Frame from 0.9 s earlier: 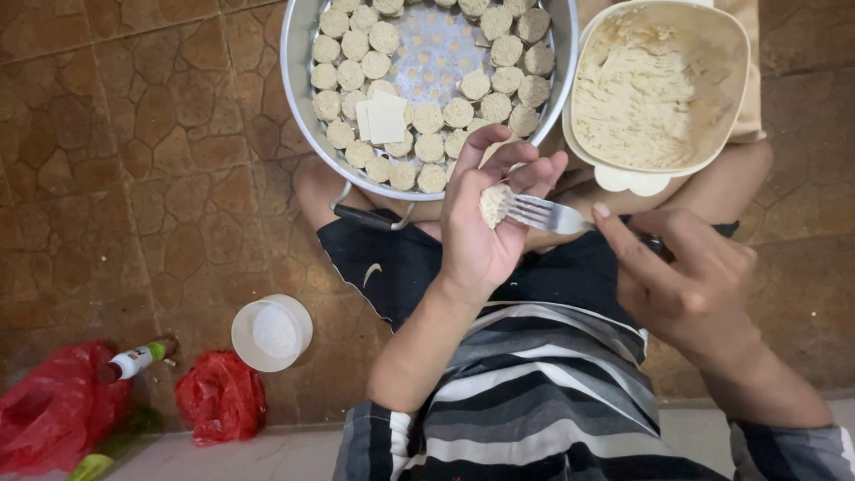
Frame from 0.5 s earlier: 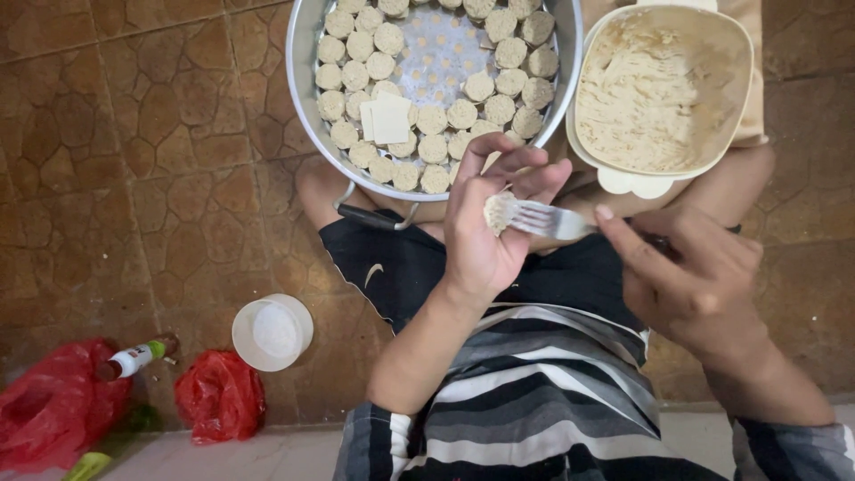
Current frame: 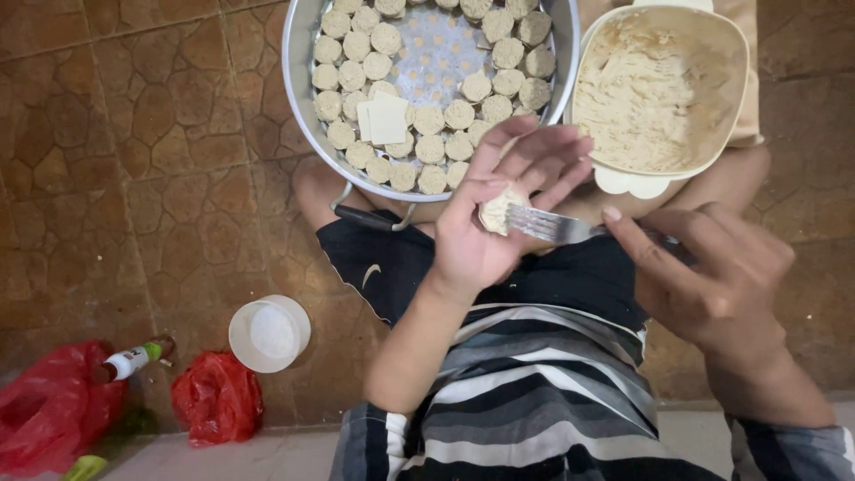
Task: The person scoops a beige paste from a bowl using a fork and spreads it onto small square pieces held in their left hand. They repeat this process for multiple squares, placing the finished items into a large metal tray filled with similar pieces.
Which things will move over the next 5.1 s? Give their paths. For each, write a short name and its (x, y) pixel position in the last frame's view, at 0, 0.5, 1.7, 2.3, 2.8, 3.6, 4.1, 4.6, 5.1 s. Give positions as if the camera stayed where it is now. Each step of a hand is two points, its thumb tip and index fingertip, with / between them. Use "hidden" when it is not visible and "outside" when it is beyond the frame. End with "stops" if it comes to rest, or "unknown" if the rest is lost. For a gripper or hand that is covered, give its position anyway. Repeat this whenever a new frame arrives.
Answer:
metal fork: (577, 231) (569, 229) (573, 208) (556, 211) (577, 215) (579, 218) (585, 216) (585, 214) (579, 208)
dumpling with beige paste filling: (500, 212) (490, 215) (501, 193) (502, 195) (499, 197) (490, 196) (496, 199) (500, 200) (494, 194)
left hand: (510, 181)/(536, 128) (495, 166)/(513, 133) (505, 153)/(516, 126) (508, 160)/(521, 138) (502, 160)/(511, 139) (494, 160)/(491, 141) (496, 163)/(497, 148) (510, 165)/(514, 135) (506, 152)/(512, 118)
right hand: (657, 217)/(604, 218) (650, 233)/(593, 220) (655, 216)/(599, 198) (621, 212)/(578, 198) (649, 205)/(601, 199) (660, 216)/(602, 204) (655, 207)/(615, 203) (651, 211)/(608, 202) (649, 204)/(600, 195)

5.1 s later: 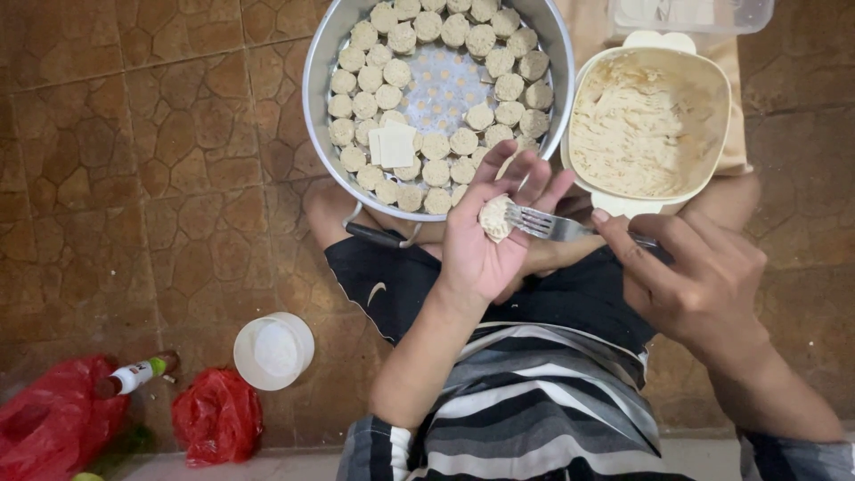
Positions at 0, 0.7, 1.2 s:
metal fork: (574, 231) (560, 249) (568, 239)
left hand: (507, 179)/(512, 149) (491, 178)/(485, 158) (490, 170)/(515, 154)
right hand: (639, 228)/(594, 219) (626, 243)/(580, 236) (643, 239)/(591, 225)

